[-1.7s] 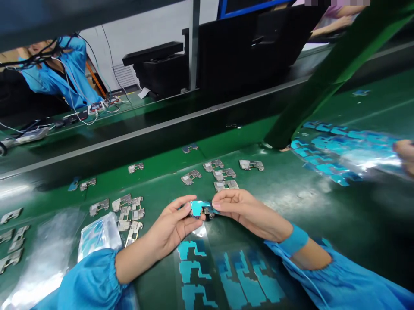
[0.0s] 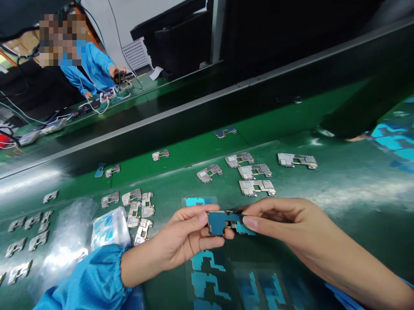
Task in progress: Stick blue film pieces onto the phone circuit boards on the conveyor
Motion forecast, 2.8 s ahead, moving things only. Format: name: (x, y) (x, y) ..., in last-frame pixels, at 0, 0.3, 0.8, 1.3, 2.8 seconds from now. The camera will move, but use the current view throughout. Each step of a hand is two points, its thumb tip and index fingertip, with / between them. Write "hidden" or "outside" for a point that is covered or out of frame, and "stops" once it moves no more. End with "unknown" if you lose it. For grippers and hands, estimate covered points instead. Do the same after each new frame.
right hand: (243, 221)/(244, 223) (241, 222)/(240, 223) (239, 219)/(239, 222) (239, 218)/(239, 221) (234, 217)/(237, 222)

